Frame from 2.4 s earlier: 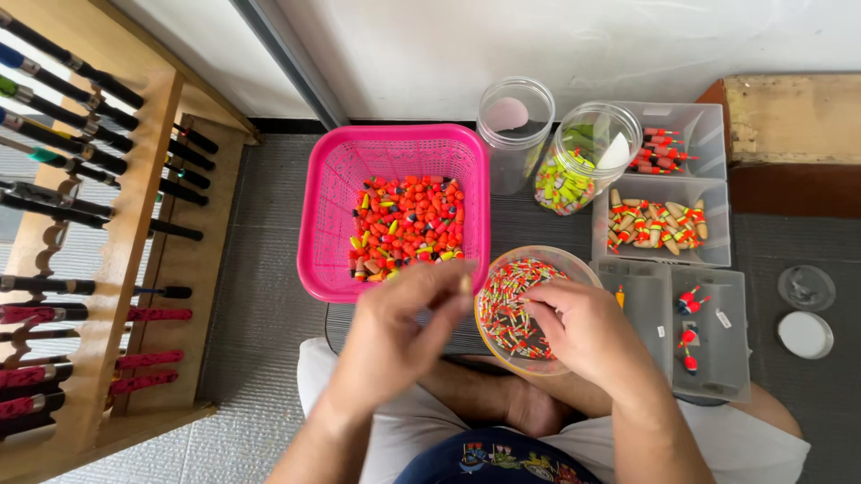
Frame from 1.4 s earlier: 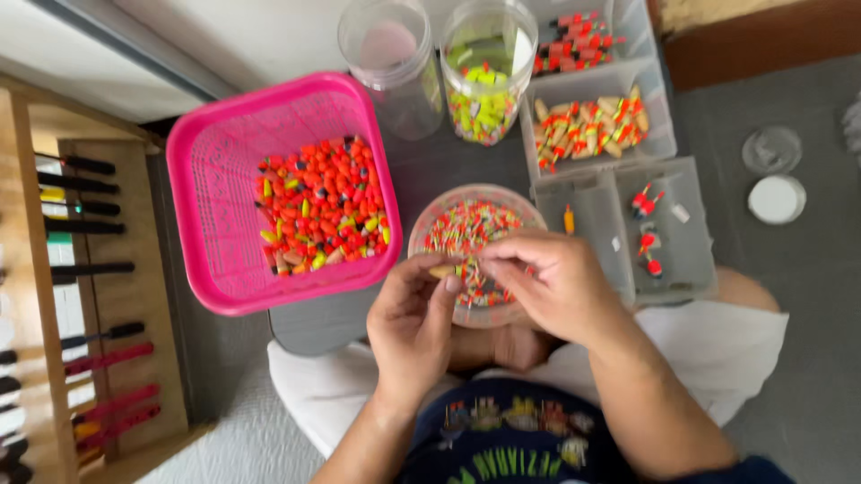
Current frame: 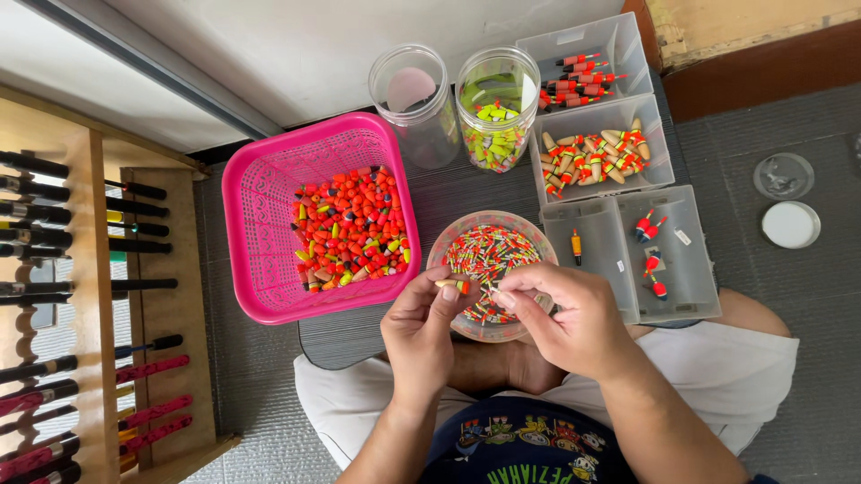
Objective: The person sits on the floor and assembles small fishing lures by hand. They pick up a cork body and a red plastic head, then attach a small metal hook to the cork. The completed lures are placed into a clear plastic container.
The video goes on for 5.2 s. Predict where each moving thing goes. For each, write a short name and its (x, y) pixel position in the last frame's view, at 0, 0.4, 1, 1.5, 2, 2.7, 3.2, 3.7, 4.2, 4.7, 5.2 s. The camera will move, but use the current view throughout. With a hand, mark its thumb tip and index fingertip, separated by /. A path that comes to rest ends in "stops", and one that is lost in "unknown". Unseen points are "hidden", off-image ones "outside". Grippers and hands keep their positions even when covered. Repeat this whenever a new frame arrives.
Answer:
tan cork float with red head: (455, 285) (463, 293) (468, 302) (473, 306) (472, 305) (472, 318) (493, 295) (500, 263) (623, 144) hidden hidden
thin striped float stem: (490, 286) (484, 298) (490, 306) (494, 309) hidden hidden hidden (520, 267) hidden hidden hidden
left hand: (449, 289)/(450, 273) (461, 297)/(459, 279) (469, 306)/(465, 290) (475, 309)/(471, 297) (470, 313)/(460, 304) (471, 329)/(467, 321) (501, 318)/(480, 284) (364, 330)/(441, 265) (428, 362)/(431, 322) (306, 257)/(311, 248) (307, 246)/(312, 254)
right hand: (504, 296)/(503, 293) (494, 301)/(496, 301) (506, 306)/(505, 313) (509, 306)/(508, 313) (494, 300)/(486, 285) (483, 316)/(483, 334) (508, 293)/(504, 283) (586, 232)/(503, 234) (618, 152)/(632, 113) (488, 304)/(475, 283) (489, 319)/(491, 308)

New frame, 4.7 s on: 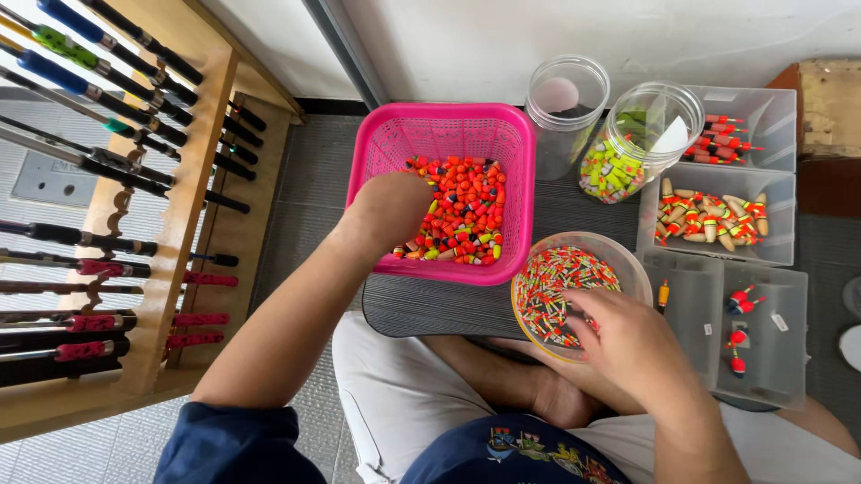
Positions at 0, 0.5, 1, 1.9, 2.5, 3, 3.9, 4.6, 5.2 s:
yellow float body: hidden hidden (458, 229) (574, 303) (568, 298) (568, 307) (600, 310) (590, 294) (632, 298)
thin striped float stem: hidden hidden hidden hidden (606, 296) (598, 309) (622, 313) (611, 292) (649, 315)
left hand: (402, 223)/(408, 217) (398, 214)/(399, 223) (455, 241)/(460, 227) (580, 318)/(583, 303) (562, 306)/(562, 283) (568, 316)/(565, 297) (592, 320)/(586, 304) (594, 304)/(584, 288) (514, 350)/(561, 267)
right hand: (571, 321)/(564, 298) (553, 338)/(559, 328) (574, 290)/(564, 289) (591, 306)/(586, 296) (623, 297)/(608, 285) (612, 305)/(602, 299) (636, 314)/(623, 312) (709, 290)/(640, 255) (717, 282)/(636, 249)

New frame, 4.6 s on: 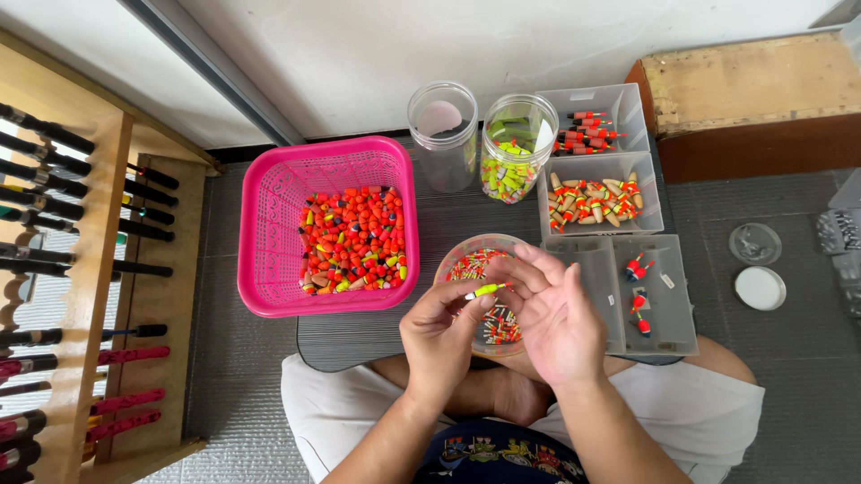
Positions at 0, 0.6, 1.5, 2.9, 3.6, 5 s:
yellow float body: (484, 290) (522, 286) hidden hidden hidden hidden
tan cork float with red head: hidden hidden hidden hidden (393, 288) (468, 297)
thin striped float stem: (502, 285) (539, 299) hidden hidden hidden hidden
left hand: (490, 299)/(479, 286) (402, 360)/(440, 273) (294, 260)/(301, 263) (311, 277)/(308, 277) (401, 299)/(403, 280) (463, 299)/(467, 291)
right hand: (573, 266)/(515, 247) (586, 257)/(516, 241) (494, 302)/(485, 297) (474, 331)/(482, 328) (477, 292)/(477, 292) (491, 290)/(489, 288)

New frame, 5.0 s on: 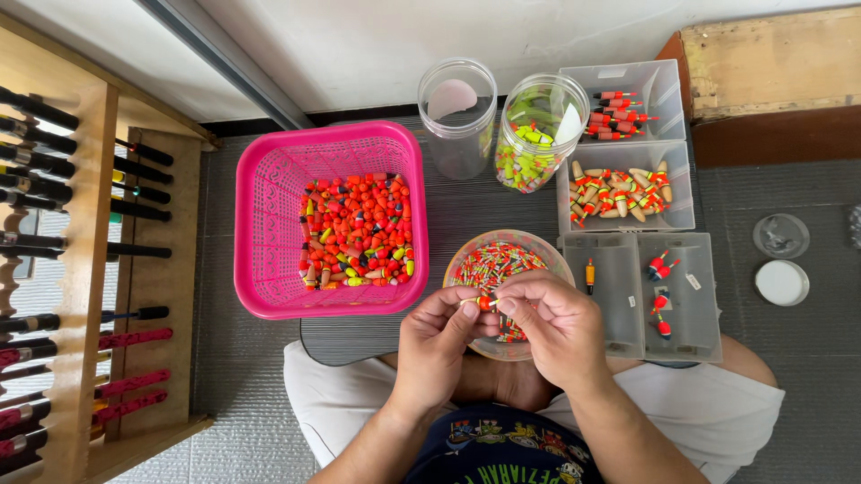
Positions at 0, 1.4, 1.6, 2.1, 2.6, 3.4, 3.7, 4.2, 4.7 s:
tan cork float with red head: (479, 302) (478, 316) (480, 317) (479, 313) (483, 312) (484, 312) (485, 312) (501, 334) (492, 309)
thin striped float stem: hidden hidden hidden hidden (518, 292) (508, 299) (499, 312) (512, 336) (504, 308)
left hand: (473, 305)/(479, 295) (469, 320)/(471, 312) (471, 322)/(473, 313) (470, 318)/(473, 305) (475, 317)/(476, 306) (475, 317)/(476, 307) (477, 319)/(478, 308) (494, 342)/(497, 337) (483, 311)/(485, 304)
right hand: (506, 299)/(503, 297) (508, 282)/(501, 284) (510, 286)/(506, 287) (517, 295)/(501, 279) (523, 299)/(519, 290) (516, 310)/(510, 298) (506, 318)/(503, 307) (520, 328)/(528, 336) (514, 303)/(511, 306)

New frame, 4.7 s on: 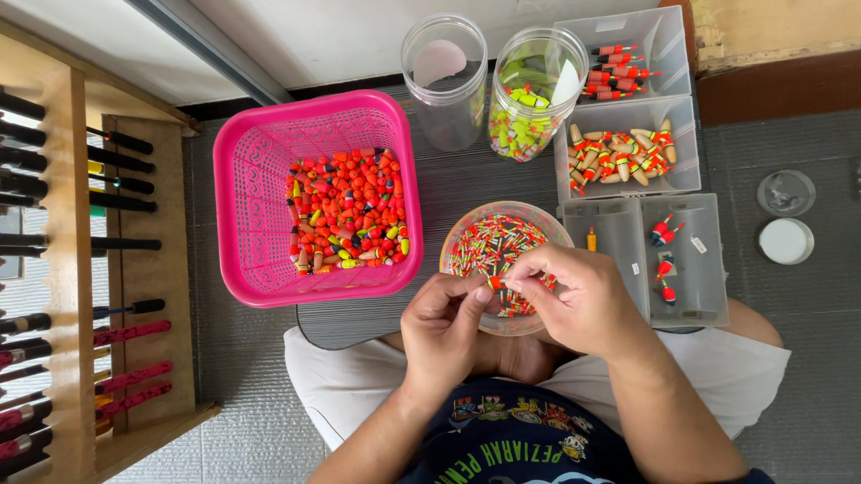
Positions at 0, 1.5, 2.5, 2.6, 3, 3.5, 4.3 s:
tan cork float with red head: (492, 284) (480, 281) (485, 279) (488, 280) (499, 285) (488, 267) (489, 266)
right hand: (515, 277)/(512, 280) (520, 263)/(511, 262) (517, 268)/(506, 272) (518, 272)/(514, 272) (518, 275)/(534, 281) (533, 252)/(534, 260) (506, 276)/(525, 283)

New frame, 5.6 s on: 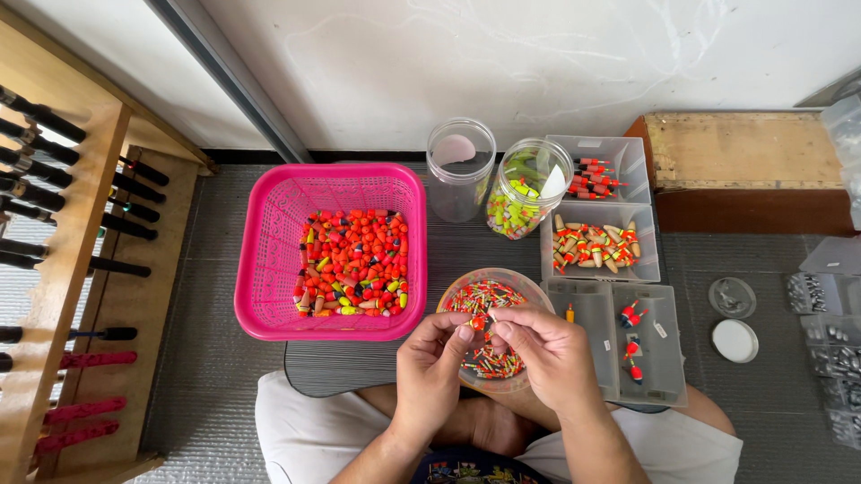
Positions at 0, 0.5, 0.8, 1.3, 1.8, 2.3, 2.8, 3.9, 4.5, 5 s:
tan cork float with red head: (476, 323) (476, 325) (485, 334) (488, 338) (470, 325) (465, 323) (505, 305) hidden hidden hidden
left hand: (467, 330)/(470, 320) (470, 332)/(471, 322) (480, 341)/(482, 334) (482, 344)/(483, 340) (472, 334)/(467, 321) (462, 329)/(463, 317) (504, 313)/(501, 305) (328, 249)/(334, 237) (292, 232)/(296, 248) (308, 250)/(300, 251)
right hand: (502, 327)/(491, 312) (496, 326)/(487, 326) (504, 331)/(496, 328) (499, 332)/(503, 332) (495, 347)/(496, 335) (498, 344)/(501, 355) (500, 343)/(501, 345) (494, 338)/(494, 336) (494, 341)/(492, 343) (494, 346)/(494, 345)

